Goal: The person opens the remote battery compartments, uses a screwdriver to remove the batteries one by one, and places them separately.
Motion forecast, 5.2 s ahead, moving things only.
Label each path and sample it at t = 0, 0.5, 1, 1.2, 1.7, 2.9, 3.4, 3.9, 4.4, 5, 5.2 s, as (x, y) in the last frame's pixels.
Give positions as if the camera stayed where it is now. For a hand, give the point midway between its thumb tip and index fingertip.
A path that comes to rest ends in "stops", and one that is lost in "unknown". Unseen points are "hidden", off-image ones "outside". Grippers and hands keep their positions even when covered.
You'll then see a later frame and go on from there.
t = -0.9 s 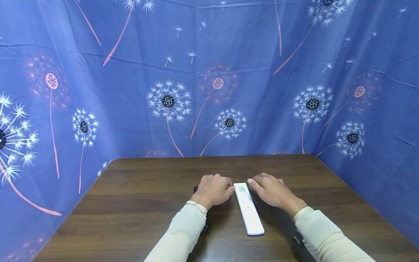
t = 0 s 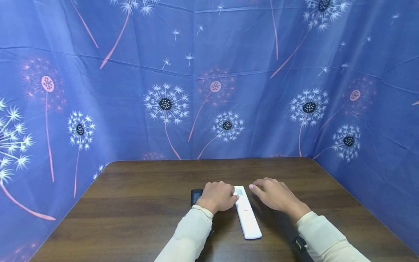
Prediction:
left hand: (239, 198) (240, 195) (242, 197) (243, 197) (242, 196) (244, 201) (246, 203) (245, 204) (247, 205) stops
right hand: (255, 187) (255, 190) (256, 195) (256, 196) (250, 198) (251, 203) (250, 205) (249, 206) (251, 207) stops

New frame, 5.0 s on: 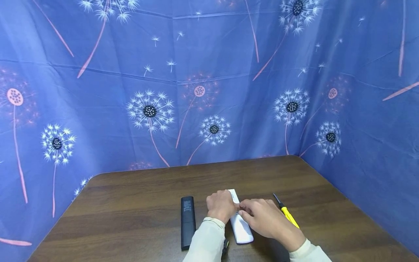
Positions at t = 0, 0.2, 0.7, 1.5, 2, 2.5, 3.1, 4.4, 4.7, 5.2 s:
white remote control: (237, 216) (237, 217) (237, 216) (235, 208) (236, 205) (238, 203) (240, 203) (242, 199) (238, 197) (234, 196)
white battery cover: (241, 229) (241, 228) (241, 229) (238, 221) (240, 218) (242, 218) (244, 218) (246, 213) (242, 212) (238, 211)
left hand: (238, 207) (239, 208) (239, 208) (236, 198) (234, 191) (236, 190) (238, 189) (241, 182) (237, 178) (232, 177)
right hand: (243, 212) (244, 212) (244, 212) (245, 205) (243, 209) (244, 206) (244, 207) (244, 207) (240, 199) (238, 203)

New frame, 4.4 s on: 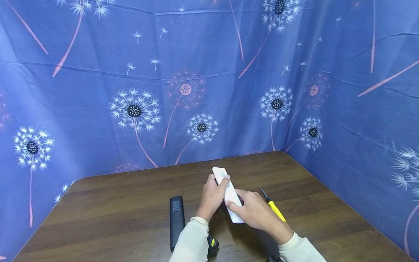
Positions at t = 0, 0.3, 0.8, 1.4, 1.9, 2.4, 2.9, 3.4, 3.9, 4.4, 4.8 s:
white remote control: (230, 196) (226, 194) (222, 193) (218, 192) (218, 193) (220, 195) (220, 196) (221, 197) stops
white battery cover: (234, 210) (230, 209) (226, 208) (223, 207) (223, 207) (225, 210) (225, 212) (226, 213) stops
left hand: (229, 179) (225, 175) (220, 175) (217, 173) (216, 173) (218, 175) (220, 176) (221, 177) (222, 178) stops
right hand: (232, 204) (228, 195) (226, 200) (221, 197) (219, 201) (221, 204) stops

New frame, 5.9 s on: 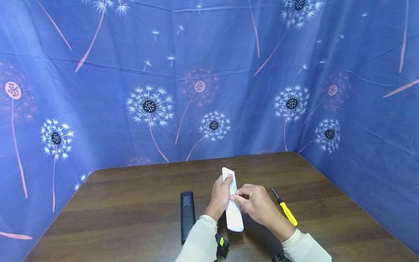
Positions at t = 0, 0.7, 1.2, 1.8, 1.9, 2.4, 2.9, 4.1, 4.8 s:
white battery cover: (235, 215) (235, 213) (237, 210) (237, 207) (237, 208) (239, 207) (245, 208) (259, 224) (263, 227)
right hand: (237, 201) (239, 202) (238, 201) (238, 201) (239, 201) (240, 199) (246, 202) (258, 218) (259, 220)

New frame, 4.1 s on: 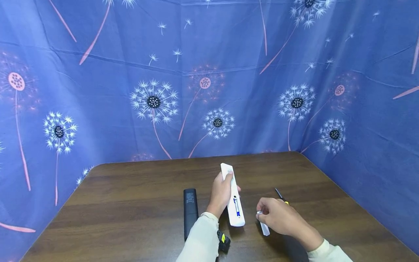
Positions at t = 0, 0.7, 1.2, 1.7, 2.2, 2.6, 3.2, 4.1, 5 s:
right hand: (263, 217) (264, 220) (264, 218) (265, 214) (277, 204) (285, 202) (288, 204) (291, 208) (293, 206)

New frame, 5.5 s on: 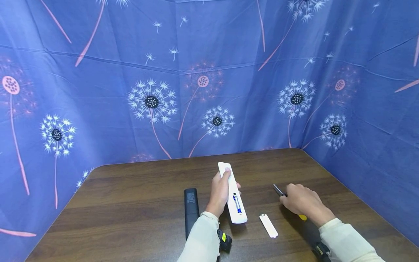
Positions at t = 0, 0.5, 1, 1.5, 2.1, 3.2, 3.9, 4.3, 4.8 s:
yellow and black screwdriver: (289, 202) (284, 199) (276, 192) (272, 190) (276, 192) (274, 193) (271, 196) (267, 197) (263, 204)
right hand: (293, 202) (289, 198) (275, 193) (273, 190) (273, 194) (271, 196) (267, 199) (264, 202) (260, 211)

